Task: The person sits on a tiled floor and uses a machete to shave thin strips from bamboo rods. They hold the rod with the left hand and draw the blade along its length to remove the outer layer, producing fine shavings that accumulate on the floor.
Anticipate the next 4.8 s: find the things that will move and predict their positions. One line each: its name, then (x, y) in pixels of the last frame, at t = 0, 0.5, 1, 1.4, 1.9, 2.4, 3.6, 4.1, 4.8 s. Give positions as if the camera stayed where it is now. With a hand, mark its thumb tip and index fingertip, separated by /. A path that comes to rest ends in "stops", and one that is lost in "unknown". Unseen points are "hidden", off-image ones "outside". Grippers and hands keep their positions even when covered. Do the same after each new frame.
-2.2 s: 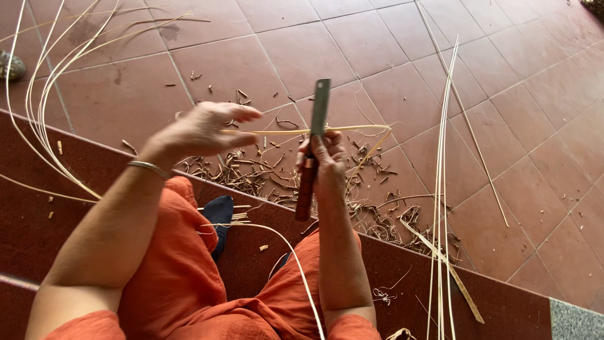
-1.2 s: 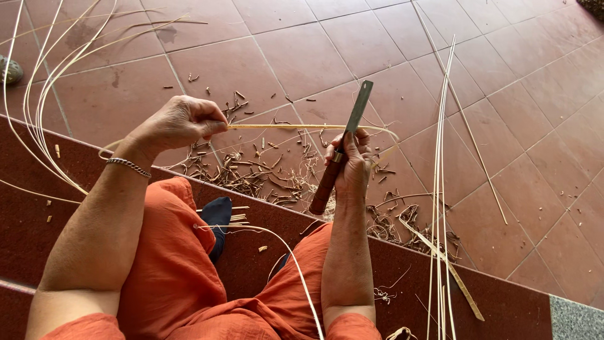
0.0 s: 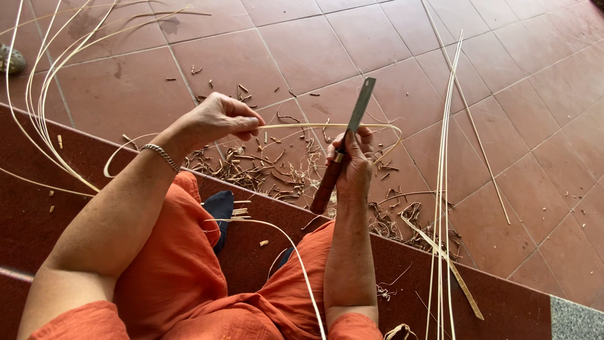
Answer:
machete with reddish wooden handle: (343, 146) (364, 148) (356, 149) (318, 153) (341, 151) (299, 158) (299, 158) (330, 153) (365, 156)
thin yellowish bamboo strip: (274, 127) (258, 122) (281, 126) (278, 134) (238, 117) (203, 141) (172, 158) (151, 128) (129, 116)
left hand: (257, 123)/(263, 123) (245, 107)/(254, 103) (273, 111)/(274, 106) (281, 137)/(284, 135) (237, 121)/(240, 117) (283, 139)/(284, 136) (281, 141)/(283, 137) (253, 133)/(256, 129) (224, 125)/(228, 120)
right hand: (352, 133)/(352, 127) (376, 137)/(374, 129) (366, 139)/(365, 132) (326, 139)/(327, 131) (348, 137)/(350, 129) (303, 142)/(306, 139) (307, 143)/(311, 138) (336, 140)/(338, 136) (376, 142)/(371, 142)

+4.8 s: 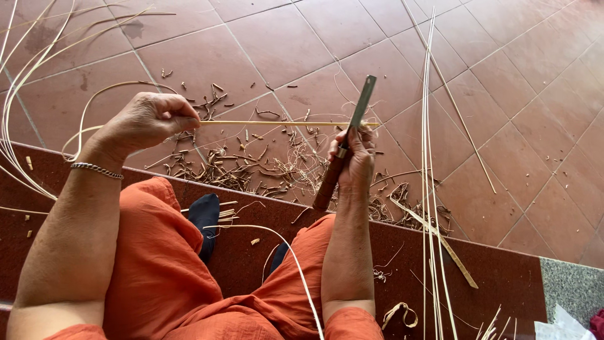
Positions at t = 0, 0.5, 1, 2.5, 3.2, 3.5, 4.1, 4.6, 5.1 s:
machete with reddish wooden handle: (345, 144) (353, 148) (283, 153) (340, 152) (386, 160) (293, 160) (332, 145) (294, 153) (322, 145)
thin yellowish bamboo strip: (94, 128) (105, 160) (173, 161) (117, 149) (104, 147) (185, 153) (201, 142) (183, 156) (176, 142)
left hand: (197, 128)/(201, 122) (210, 103)/(214, 100) (268, 131)/(270, 130) (230, 138)/(233, 136) (208, 118)/(211, 117) (277, 133)/(279, 132) (262, 118)/(262, 119) (273, 126)/(276, 129) (250, 126)/(251, 131)
right hand: (355, 128)/(350, 129) (365, 134)/(357, 119) (282, 141)/(282, 124) (347, 138)/(343, 139) (399, 148)/(397, 136) (296, 144)/(292, 131) (339, 126)/(334, 115) (294, 134)/(293, 127) (326, 124)/(325, 125)

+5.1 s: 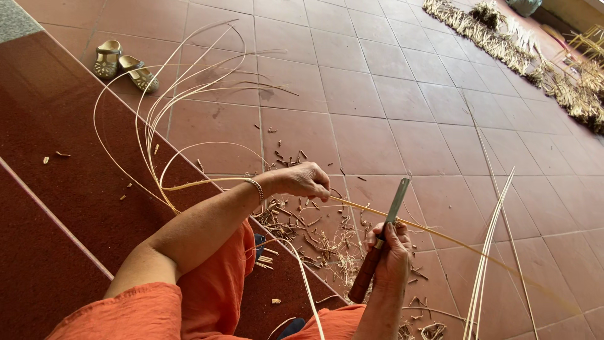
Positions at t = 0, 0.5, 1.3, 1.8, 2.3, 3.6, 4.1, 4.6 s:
machete with reddish wooden handle: (380, 240) (349, 234) (370, 239) (392, 249) (347, 236) (401, 258) (415, 262) (345, 249)
thin yellowish bamboo strip: (264, 181) (269, 195) (236, 176) (229, 167) (253, 188) (232, 175) (280, 110) (187, 131)
left hand: (327, 196)/(325, 199) (337, 209)/(334, 206) (310, 197)/(308, 198) (294, 186)/(292, 186) (337, 213)/(339, 211) (296, 190)/(297, 189) unknown
right hand: (391, 224)/(390, 224) (357, 219)/(359, 219) (381, 227)/(381, 227) (404, 236)/(405, 236) (358, 222)/(359, 222) (410, 243)/(407, 224) (430, 250)/(426, 236) (351, 230)/(347, 219)

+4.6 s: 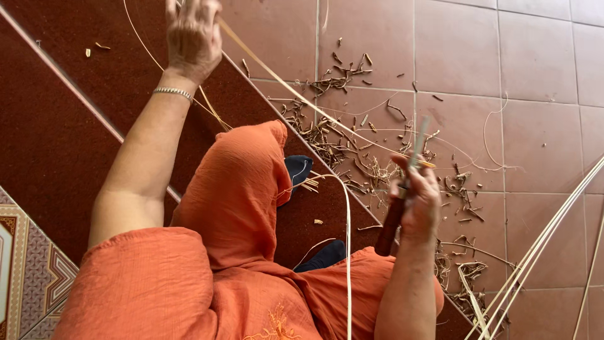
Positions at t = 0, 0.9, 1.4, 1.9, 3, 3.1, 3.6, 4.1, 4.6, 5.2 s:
machete with reddish wooden handle: (403, 187) (364, 181) (381, 182) (397, 185) (435, 182) (454, 188) (460, 199) (439, 182) (456, 203) (420, 177)
thin yellowish bamboo strip: (222, 24) (217, 64) outside stops
thin pale bamboo strip: (348, 225) (348, 225) (348, 225) (348, 225) (544, 159) (512, 179) (495, 189) (472, 173) (480, 168) (457, 164)
right hand: (415, 168)/(414, 153) (370, 161)/(369, 150) (390, 166)/(391, 150) (409, 169)/(411, 154) (451, 172)/(467, 146) (477, 181)/(491, 158) (489, 191)/(494, 180) (460, 171)/(454, 149) (496, 189)/(497, 175) (429, 165)/(427, 148)

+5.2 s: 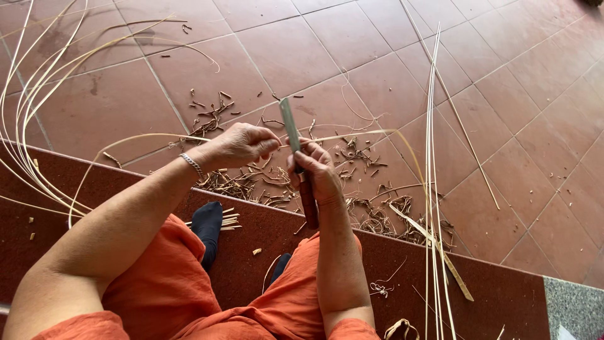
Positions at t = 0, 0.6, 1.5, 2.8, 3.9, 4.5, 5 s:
machete with reddish wooden handle: (300, 164) (287, 170) (322, 159) (291, 164) (327, 161) (294, 171) (297, 168)
thin pale bamboo strip: (316, 140) (308, 138) (296, 134) (309, 138) (278, 142) (208, 156) (204, 158)
left hand: (276, 147)/(279, 147) (277, 145)/(277, 145) (245, 136)/(247, 139) (275, 146)/(276, 148) (272, 141)/(272, 150) (282, 144)/(284, 139) (285, 152)/(284, 148)
right hand: (299, 152)/(291, 140) (287, 154)/(287, 143) (326, 142)/(326, 136) (290, 152)/(293, 145) (333, 148)/(325, 125) (292, 160)/(294, 136) (295, 155)/(297, 145)

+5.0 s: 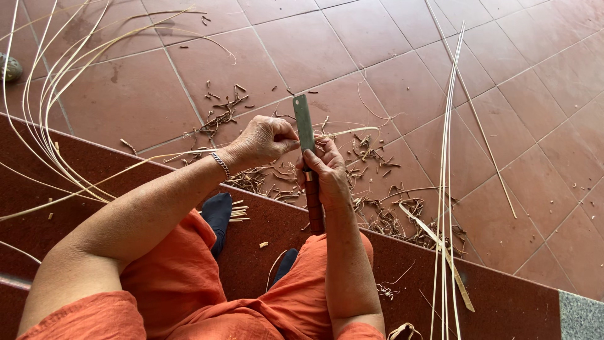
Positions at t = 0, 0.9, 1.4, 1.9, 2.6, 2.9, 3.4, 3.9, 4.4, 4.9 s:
machete with reddish wooden handle: (309, 164) (323, 158) (313, 160) (337, 157) (358, 158) (318, 159) (312, 160) (341, 158) (353, 157) (314, 162)
thin pale bamboo strip: (217, 149) (181, 144) (184, 146) (156, 128) (125, 112) (188, 133) (182, 136) (167, 117) (156, 108) (193, 126)
left hand: (297, 147)/(296, 143) (282, 141)/(284, 139) (283, 147)/(285, 144) (261, 140)/(263, 139) (229, 126)/(233, 123) (279, 144)/(282, 141) (281, 144)/(279, 141) (253, 134)/(255, 129) (240, 127)/(242, 125) (279, 146)/(280, 143)
right hand: (307, 151)/(310, 140) (326, 142)/(328, 134) (314, 145)/(315, 140) (341, 142)/(342, 139) (366, 143)/(365, 143) (322, 144)/(324, 142) (315, 145)/(317, 142) (345, 143)/(347, 142) (357, 143)/(357, 144) (314, 148)/(318, 146)

